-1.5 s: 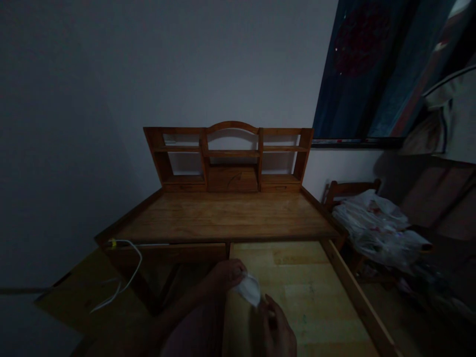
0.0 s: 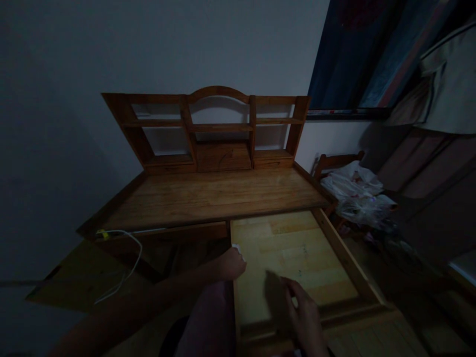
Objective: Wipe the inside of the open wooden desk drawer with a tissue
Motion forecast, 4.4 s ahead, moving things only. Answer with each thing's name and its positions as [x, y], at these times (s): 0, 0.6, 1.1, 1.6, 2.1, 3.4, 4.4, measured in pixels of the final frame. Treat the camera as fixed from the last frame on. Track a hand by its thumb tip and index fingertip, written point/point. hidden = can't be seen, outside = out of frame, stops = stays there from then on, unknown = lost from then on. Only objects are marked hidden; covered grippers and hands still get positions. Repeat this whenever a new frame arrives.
white tissue: [237, 251] [250, 289] [246, 236] [240, 240] [246, 289] [246, 227] hidden
left hand: [244, 274]/[238, 278] [246, 289]/[237, 282] [249, 249]/[257, 249] [237, 247]/[236, 249] [245, 316]/[242, 313] [237, 238]/[246, 232] unknown
right hand: [288, 290]/[282, 281] [303, 299]/[299, 291] [302, 298]/[298, 291] [303, 298]/[298, 292] [303, 299]/[299, 293] [299, 296]/[295, 296] [299, 299]/[295, 294]

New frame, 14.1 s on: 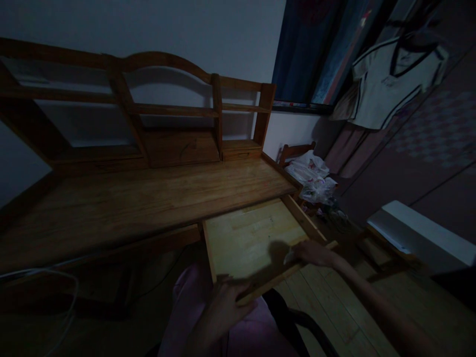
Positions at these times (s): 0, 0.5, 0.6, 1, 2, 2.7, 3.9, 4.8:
white tissue: hidden [255, 281] [256, 280] [278, 263] [248, 282] [290, 254] [305, 247] [228, 309]
left hand: [256, 304]/[257, 290] [255, 304]/[248, 302] [255, 305]/[249, 300] unknown

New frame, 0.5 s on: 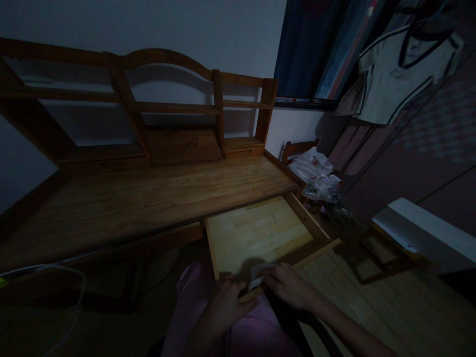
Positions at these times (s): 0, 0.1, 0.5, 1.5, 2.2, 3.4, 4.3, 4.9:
white tissue: [257, 279] [258, 277] [280, 260] [250, 279] [293, 252] [308, 245] [230, 306] [243, 285]
right hand: [268, 280]/[262, 287] [270, 278]/[266, 284] [288, 259]/[291, 266] [258, 280]/[256, 283] [302, 248]/[304, 256] [318, 248]/[310, 242] [240, 305]/[234, 307] [294, 247]/[283, 243]

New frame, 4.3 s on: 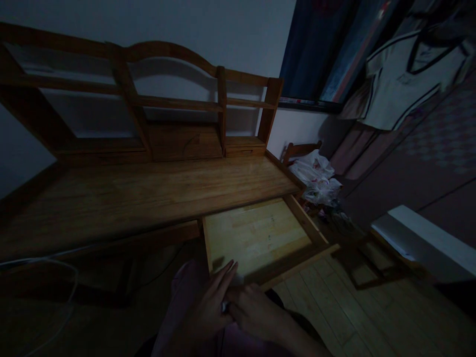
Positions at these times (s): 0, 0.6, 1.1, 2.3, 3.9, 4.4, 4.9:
white tissue: [225, 308] [239, 288] [239, 289] [239, 288] hidden hidden [208, 257]
left hand: [228, 307]/[239, 267] [235, 298]/[247, 289] [229, 291]/[235, 296] [230, 292]/[237, 296] unknown
right hand: [235, 308]/[229, 310] [292, 251]/[281, 246] [289, 254]/[282, 253] stops

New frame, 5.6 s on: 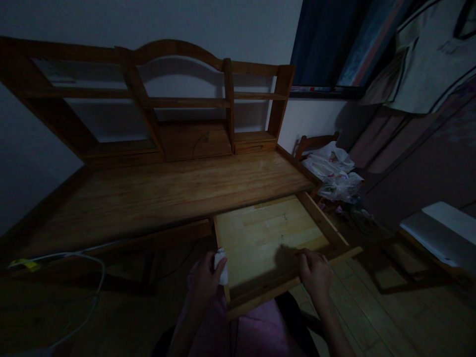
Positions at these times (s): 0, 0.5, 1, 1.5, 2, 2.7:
white tissue: [221, 276] [223, 291] [219, 268] [216, 230] stops

